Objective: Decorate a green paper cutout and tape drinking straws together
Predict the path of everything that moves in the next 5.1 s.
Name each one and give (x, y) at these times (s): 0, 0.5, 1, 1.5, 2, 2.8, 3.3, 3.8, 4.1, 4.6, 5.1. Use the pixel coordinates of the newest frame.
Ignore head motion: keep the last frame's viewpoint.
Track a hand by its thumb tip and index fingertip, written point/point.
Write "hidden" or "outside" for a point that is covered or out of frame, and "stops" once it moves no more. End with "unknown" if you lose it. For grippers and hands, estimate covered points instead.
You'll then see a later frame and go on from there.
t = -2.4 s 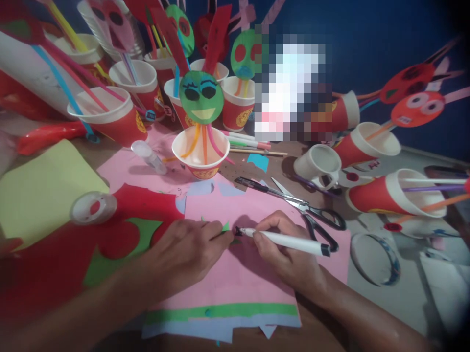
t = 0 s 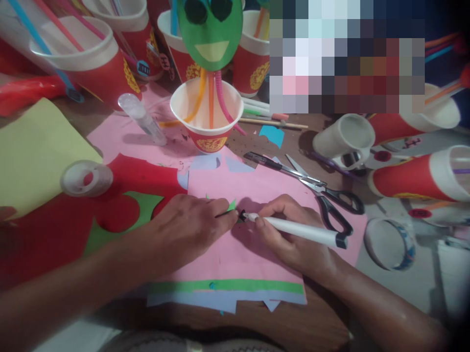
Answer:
white marker pen: (297, 229) (296, 229) (325, 210) (321, 224) (309, 239) (307, 237) (318, 219) (316, 216) (310, 221) (305, 224) (302, 227)
left hand: (211, 225)/(229, 221) (214, 217)/(231, 220) (215, 226)/(231, 224) (217, 244)/(233, 240) (219, 242)/(235, 234) (219, 239)/(238, 233) (224, 236)/(236, 234) (217, 223)/(235, 220) (232, 235)/(243, 228) (230, 235)/(240, 228) (232, 233)/(239, 232)
right hand: (261, 217)/(265, 223) (260, 219)/(264, 224) (281, 200)/(285, 205) (275, 213)/(280, 217) (267, 226)/(272, 232) (267, 221)/(271, 228) (280, 211)/(285, 220) (283, 208)/(288, 216) (271, 213)/(277, 220) (266, 218)/(271, 222) (264, 218)/(269, 223)

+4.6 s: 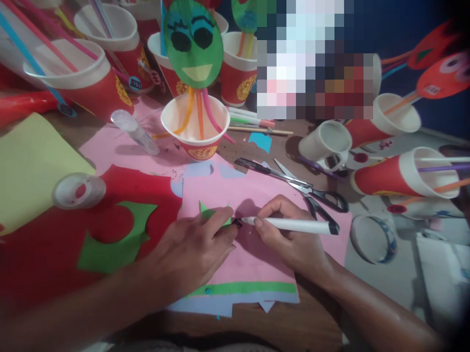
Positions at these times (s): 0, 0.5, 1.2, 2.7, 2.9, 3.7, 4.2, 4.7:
white marker pen: (292, 225) (286, 227) (302, 219) (309, 223) (305, 221) hidden hidden hidden
black marker cap: hidden hidden hidden hidden hidden (179, 209) (166, 201) (188, 216)
small pink cutout with black drawing: (237, 223) (237, 224) (238, 223) (222, 215) (222, 216) (215, 223) stops
left hand: (224, 240)/(233, 232) (225, 237)/(232, 236) (227, 239)/(234, 232) (202, 222)/(216, 225) (199, 221)/(213, 226) (199, 225)/(208, 200) (159, 180)/(172, 171) (192, 225)/(214, 209)
right hand: (256, 221)/(262, 225) (255, 221)/(260, 226) (266, 215)/(273, 223) (267, 217)/(265, 219) (264, 216)/(264, 218) (289, 207)/(263, 208) unknown

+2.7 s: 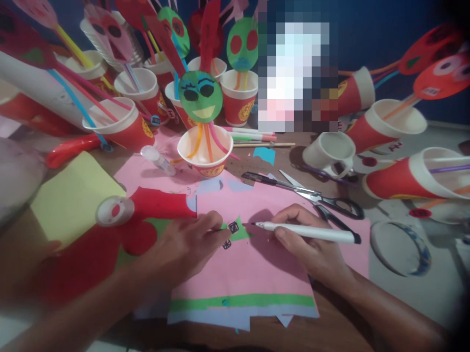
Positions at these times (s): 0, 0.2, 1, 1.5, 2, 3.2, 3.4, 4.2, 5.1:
white marker pen: (308, 232) (304, 230) hidden hidden hidden hidden hidden (259, 241) (261, 234)
black marker cap: hidden hidden (194, 224) (183, 217) (202, 230) (199, 279) (200, 283) (236, 182) (242, 186)
small pink cutout with black drawing: (234, 227) (233, 227) (228, 234) stops
left hand: (216, 234)/(229, 237) (213, 233)/(227, 237) (213, 237)/(220, 214) (179, 200)/(189, 191) (207, 237)/(226, 222) (214, 290)/(248, 266) (217, 300)/(245, 266) (198, 222)/(208, 228) (213, 237)/(216, 243)
right hand: (276, 227)/(274, 229) (273, 227)/(273, 228) (287, 218)/(266, 220) unknown

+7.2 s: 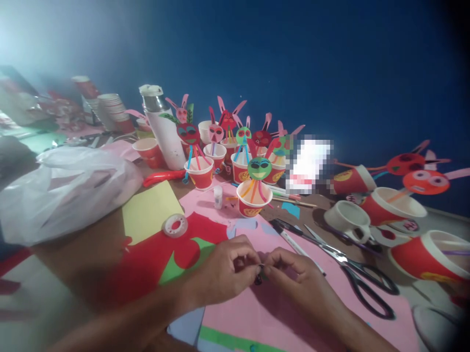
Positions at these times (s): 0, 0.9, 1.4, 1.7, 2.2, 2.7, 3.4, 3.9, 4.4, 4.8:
small pink cutout with black drawing: (261, 266) (228, 246) (233, 253) (234, 253) (233, 251) (234, 247) hidden hidden hidden hidden
small pink cutout with black drawing: (258, 280) (258, 280) (258, 280) (258, 280) (255, 279) (262, 273) (265, 270) (260, 272) (255, 273) (251, 274)
left hand: (256, 268)/(256, 275) (224, 243)/(225, 251) (219, 239)/(223, 247) (232, 252)/(235, 258) (229, 249)/(232, 259) (231, 248)/(236, 254) (231, 245)/(230, 253) (251, 264)/(254, 276) (255, 276)/(262, 280) (225, 240)/(231, 244)
right hand: (265, 268)/(268, 278) (274, 255)/(276, 264) (297, 310)/(290, 312) unknown

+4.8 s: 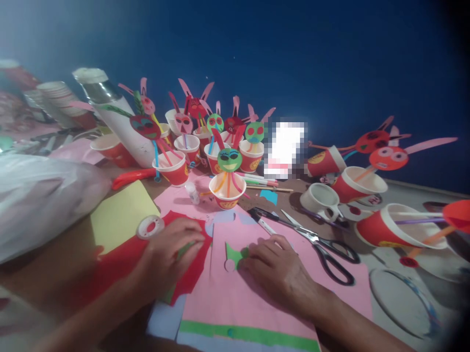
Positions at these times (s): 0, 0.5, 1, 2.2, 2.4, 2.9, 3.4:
white glue stick: (192, 193) (191, 192) (225, 289) (225, 251) (227, 254) (224, 257) (227, 262)
clear glue stick cap: hidden hidden (241, 281) hidden hidden (252, 238) (252, 238)
left hand: (197, 241)/(204, 243) (198, 198)/(194, 190) (221, 291)/(225, 292) (217, 250)/(217, 244) (217, 256)/(217, 248) (213, 257)/(213, 251) (212, 264)/(215, 254)
right hand: (250, 264)/(246, 268) (253, 264)/(244, 267) (231, 315)/(233, 274) (236, 269)/(237, 254) (238, 256)/(238, 267) (241, 253)/(246, 277) (242, 263)/(255, 295)

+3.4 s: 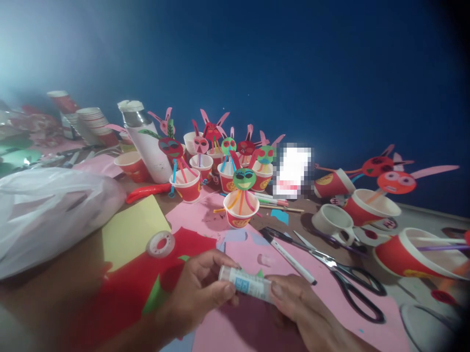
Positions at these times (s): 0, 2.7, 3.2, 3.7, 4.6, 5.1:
white glue stick: (246, 284) (240, 276) (235, 280) (239, 274) (238, 276) (251, 297)
right hand: (263, 284)/(278, 325) (262, 263)/(267, 295) (262, 260)/(265, 308) (285, 227)/(284, 203) (277, 215)/(284, 191) (249, 345)/(240, 274)

